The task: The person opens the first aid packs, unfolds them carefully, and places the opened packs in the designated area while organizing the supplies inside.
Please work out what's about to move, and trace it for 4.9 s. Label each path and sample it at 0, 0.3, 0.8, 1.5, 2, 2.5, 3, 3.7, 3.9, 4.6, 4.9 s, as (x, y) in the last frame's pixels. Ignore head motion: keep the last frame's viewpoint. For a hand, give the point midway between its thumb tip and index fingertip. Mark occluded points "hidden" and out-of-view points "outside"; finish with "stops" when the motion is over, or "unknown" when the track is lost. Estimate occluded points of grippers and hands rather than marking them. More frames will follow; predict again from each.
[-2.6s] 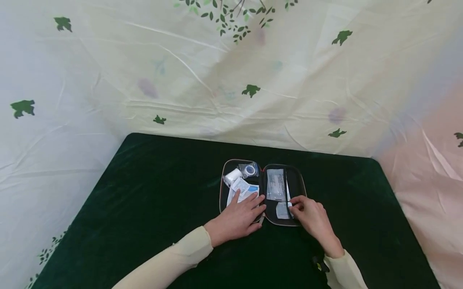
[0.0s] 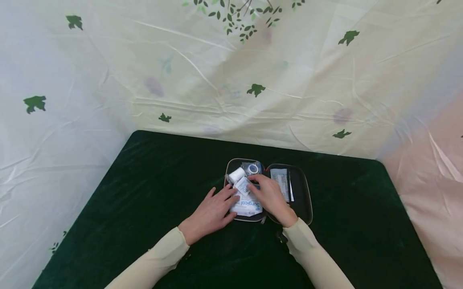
small white wipe sachet: (244, 186) (243, 188) (251, 188) (273, 192) (286, 194) (296, 198) (303, 204) (302, 209) stops
left hand: (239, 206) (239, 207) (239, 207) (247, 207) (265, 212) (270, 215) (269, 219) (269, 220) unknown
right hand: (248, 182) (247, 183) (257, 182) (282, 189) (294, 187) (304, 193) (311, 201) (309, 205) stops

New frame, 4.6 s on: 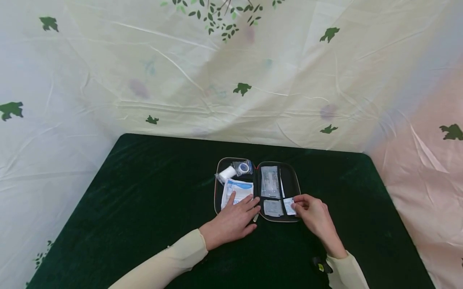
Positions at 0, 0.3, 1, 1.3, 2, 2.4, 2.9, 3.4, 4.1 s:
small white wipe sachet: (289, 206) (290, 206) (287, 206) (285, 207) (280, 207) (277, 207) (273, 207) stops
right hand: (293, 202) (295, 201) (292, 202) (290, 203) (287, 203) (285, 204) (284, 205) (284, 204) (287, 193)

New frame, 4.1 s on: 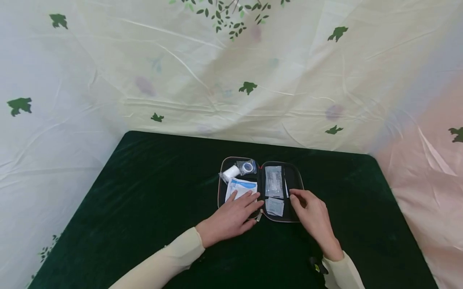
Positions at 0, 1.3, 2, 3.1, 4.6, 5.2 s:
white and blue surgical packet: (241, 190) (241, 196) (241, 194) (252, 175) (243, 184) (241, 194)
left hand: (260, 212) (228, 193) (229, 193) (233, 196) stops
right hand: (292, 193) (251, 185) (250, 180) (266, 164) (251, 172) (247, 183)

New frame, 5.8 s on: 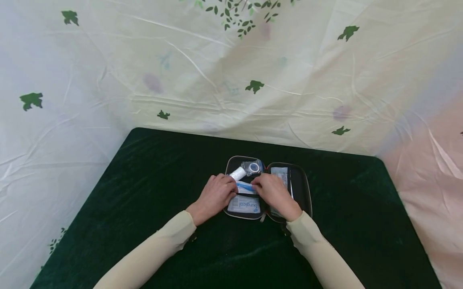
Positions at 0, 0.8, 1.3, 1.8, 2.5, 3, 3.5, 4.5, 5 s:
tape roll in clear wrapper: (254, 168) (254, 168) (254, 168) (254, 168) (254, 168) (253, 167) (267, 171) (283, 190) hidden
left hand: (237, 194) (238, 195) (239, 196) (235, 177) (237, 175) (236, 175) (236, 175) (237, 172) (239, 171)
right hand: (252, 186) (252, 187) (255, 187) (260, 180) (251, 167) (252, 167) (263, 170) (280, 188) (262, 175)

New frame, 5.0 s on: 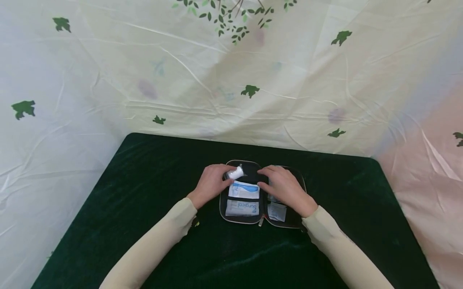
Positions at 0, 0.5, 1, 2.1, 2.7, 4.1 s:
wrapped white gauze roll: (235, 173) (233, 168) (230, 169) (235, 186) (237, 187) (236, 182)
left hand: (235, 175) (233, 170) (230, 171) (236, 187) (237, 190) (240, 174)
right hand: (259, 179) (247, 175) (243, 178) (245, 175) stops

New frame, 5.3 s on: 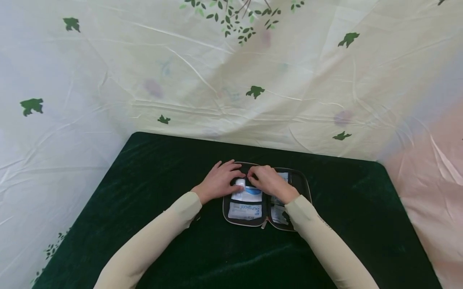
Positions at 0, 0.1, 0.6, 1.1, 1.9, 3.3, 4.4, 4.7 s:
tape roll in clear wrapper: hidden hidden hidden hidden hidden (283, 196) (279, 194) (270, 190)
wrapped white gauze roll: (240, 183) (240, 182) (240, 179) (239, 173) stops
right hand: (249, 179) (249, 178) (249, 178) (248, 179) (253, 176) (282, 196) (277, 195) (268, 192)

